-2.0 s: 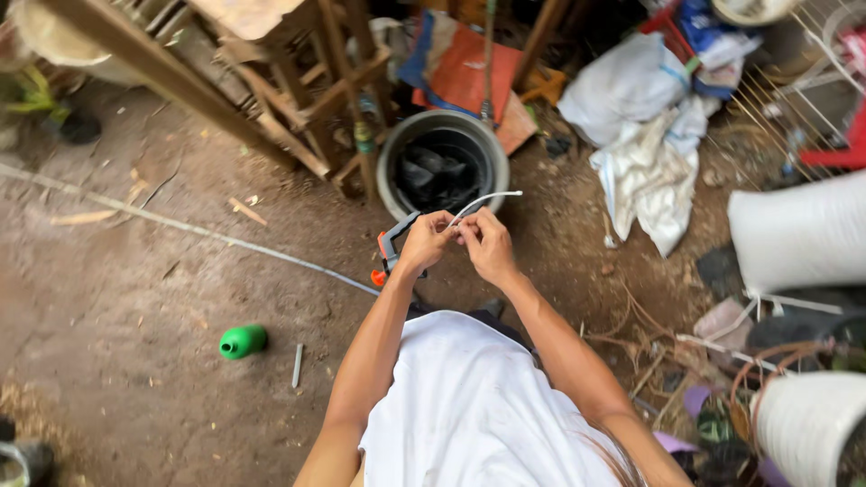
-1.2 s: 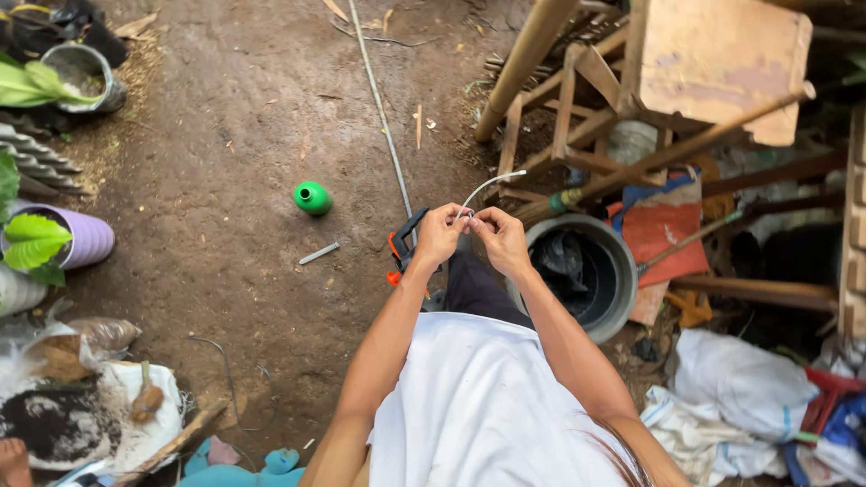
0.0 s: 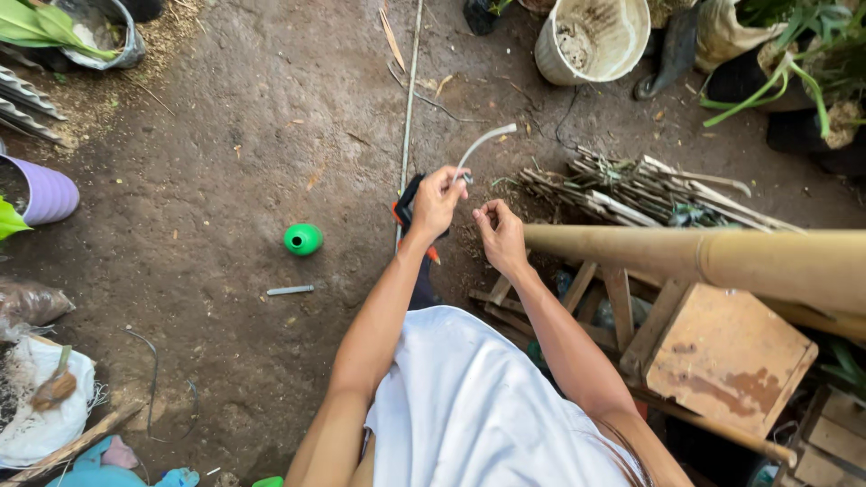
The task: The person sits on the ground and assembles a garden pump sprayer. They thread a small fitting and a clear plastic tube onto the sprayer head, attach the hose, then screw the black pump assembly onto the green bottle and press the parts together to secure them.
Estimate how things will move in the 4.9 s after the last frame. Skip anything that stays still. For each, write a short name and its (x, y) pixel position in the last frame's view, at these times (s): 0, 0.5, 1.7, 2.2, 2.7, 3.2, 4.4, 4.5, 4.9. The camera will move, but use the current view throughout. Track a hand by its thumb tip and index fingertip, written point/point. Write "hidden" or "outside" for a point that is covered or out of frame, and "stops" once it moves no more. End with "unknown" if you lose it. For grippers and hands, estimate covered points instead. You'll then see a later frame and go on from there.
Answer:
black and orange sprayer head with clear tube: (419, 211) (389, 87) outside outside (366, 18) (373, 101) (345, 179) stops
thin bent dark strip: (428, 100) (428, 100) (428, 100) (428, 100) (428, 100) (428, 100) (433, 117) (421, 105) (379, 110)
left hand: (468, 175)/(474, 165) (416, 23)/(419, 11) outside outside outside (379, 63)/(379, 56) (332, 153)/(329, 148) (333, 152)/(330, 147) (325, 155)/(324, 150)
right hand: (472, 207)/(480, 210) (444, 145)/(454, 154) (541, 116)/(538, 110) (445, 173)/(448, 172) (451, 223)/(450, 238) (463, 136)/(468, 137) (415, 100)/(417, 99) (410, 96)/(412, 95) (368, 107)/(369, 106)

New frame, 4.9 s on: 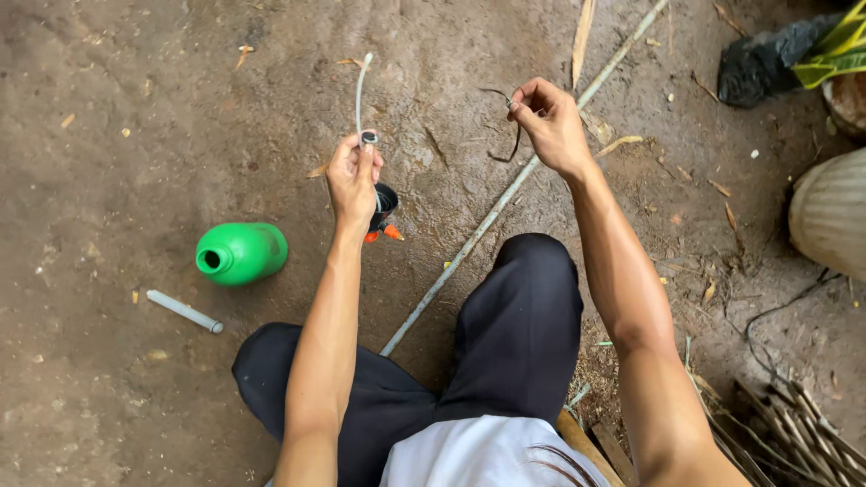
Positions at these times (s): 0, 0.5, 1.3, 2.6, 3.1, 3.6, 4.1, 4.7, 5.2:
black and orange sprayer head with clear tube: (377, 200) (357, 221) (345, 220) (357, 232) (318, 249) (323, 230) (347, 225) (340, 212) (332, 227)
thin bent dark strip: (516, 119) (481, 87) (490, 85) (444, 122) (409, 148) (401, 113) (425, 157) (438, 165) (442, 171)
left hand: (372, 140)/(375, 130) (347, 153)/(355, 145) (373, 165)/(381, 161) (378, 177)/(389, 174) (319, 186)/(331, 181) (313, 176)/(317, 159) (343, 175)/(338, 174) (357, 179)/(357, 171) (340, 169)/(353, 174)
right hand: (506, 98)/(508, 100) (440, 98)/(440, 101) (419, 138)/(429, 93) (384, 176)/(379, 160) (329, 168)/(342, 180) (328, 173)/(334, 169) (351, 179)/(351, 172) (370, 175)/(373, 170) (364, 176)/(364, 163)

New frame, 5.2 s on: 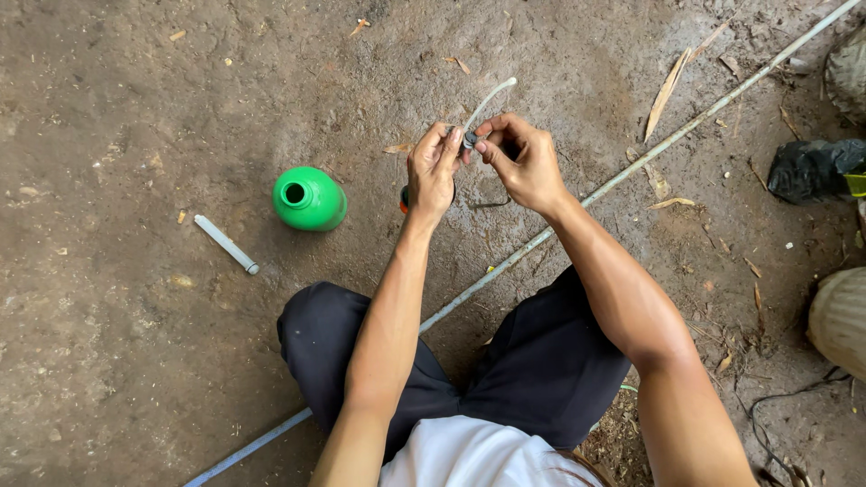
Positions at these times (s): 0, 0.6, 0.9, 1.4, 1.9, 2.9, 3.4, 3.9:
black and orange sprayer head with clear tube: (428, 187) (409, 189) (406, 191) (417, 201) (439, 191) (402, 181) (395, 193) (400, 196)
thin bent dark strip: (501, 183) (509, 187) (510, 194) (502, 188) (501, 180) (511, 184) (497, 164) (520, 198)
left hand: (457, 134)/(464, 143) (478, 147)/(477, 160) (476, 147)/(472, 144) (470, 141)/(469, 136) (471, 147)/(474, 147) (478, 162)/(477, 159) (468, 154)/(467, 154) (470, 151)/(472, 153)
right hand: (479, 146)/(481, 135) (492, 152)/(490, 159) (496, 147)/(492, 155) (482, 149)/(490, 149) (483, 149)/(487, 135) (493, 154)/(494, 146) (494, 172)/(491, 163) (498, 156)/(497, 151)

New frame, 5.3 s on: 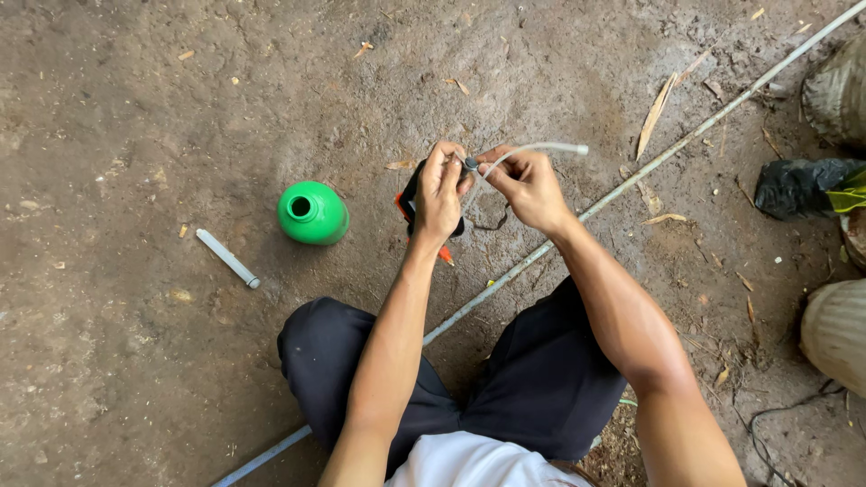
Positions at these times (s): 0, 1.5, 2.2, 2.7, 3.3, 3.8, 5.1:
black and orange sprayer head with clear tube: (430, 206) (424, 192) (405, 192) (410, 189) (443, 198) (439, 201) (417, 185)
thin bent dark strip: (505, 206) (497, 193) (489, 205) (498, 195) (500, 185) (496, 179) (509, 207)
left hand: (458, 154)/(465, 160) (464, 167)/(466, 146) (464, 164)/(464, 149) (471, 168)/(470, 151) (469, 167)/(475, 153) (464, 165)/(469, 153) (477, 180)/(476, 165)

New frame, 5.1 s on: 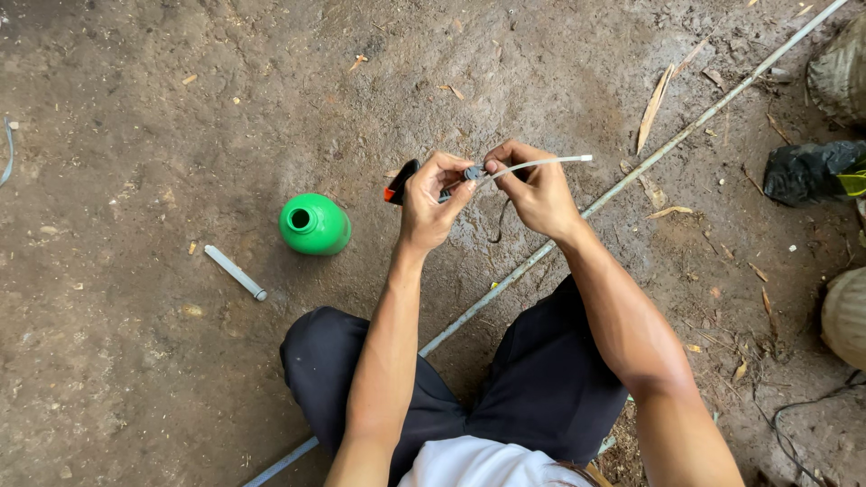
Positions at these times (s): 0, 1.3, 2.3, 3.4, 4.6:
black and orange sprayer head with clear tube: (413, 189) (399, 200) (389, 207) (387, 204) (391, 213)
thin bent dark strip: (505, 206) (494, 193) (496, 179) (496, 176) (493, 212)
left hand: (471, 181)/(469, 166) (477, 181)/(472, 180) (475, 186)/(467, 184) (471, 181)/(465, 175) (473, 182)/(466, 182)

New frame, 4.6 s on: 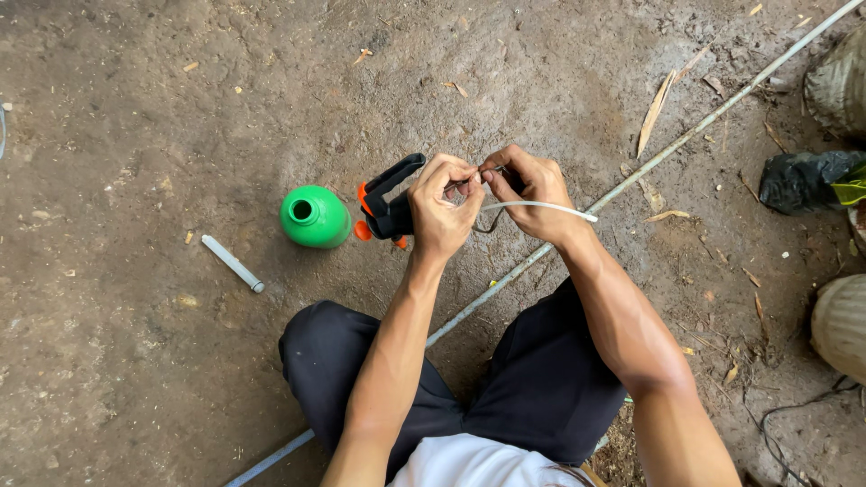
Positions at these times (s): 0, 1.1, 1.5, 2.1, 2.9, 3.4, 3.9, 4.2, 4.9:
black and orange sprayer head with clear tube: (395, 207) (406, 202) (412, 199) (462, 227) (448, 236) (437, 223) (433, 212) (429, 213) (407, 201)
thin bent dark strip: (498, 208) (495, 212) (501, 199) (499, 203) (499, 195) (498, 212) (507, 214) (497, 186) (498, 212)
right hand: (487, 173)/(489, 167) (494, 176)/(505, 174) (487, 181)/(496, 174) (488, 189)/(491, 178) (495, 184)/(495, 172) (490, 190)/(491, 188) (489, 191)/(491, 187) (488, 188)/(493, 180) (484, 182)/(489, 178)

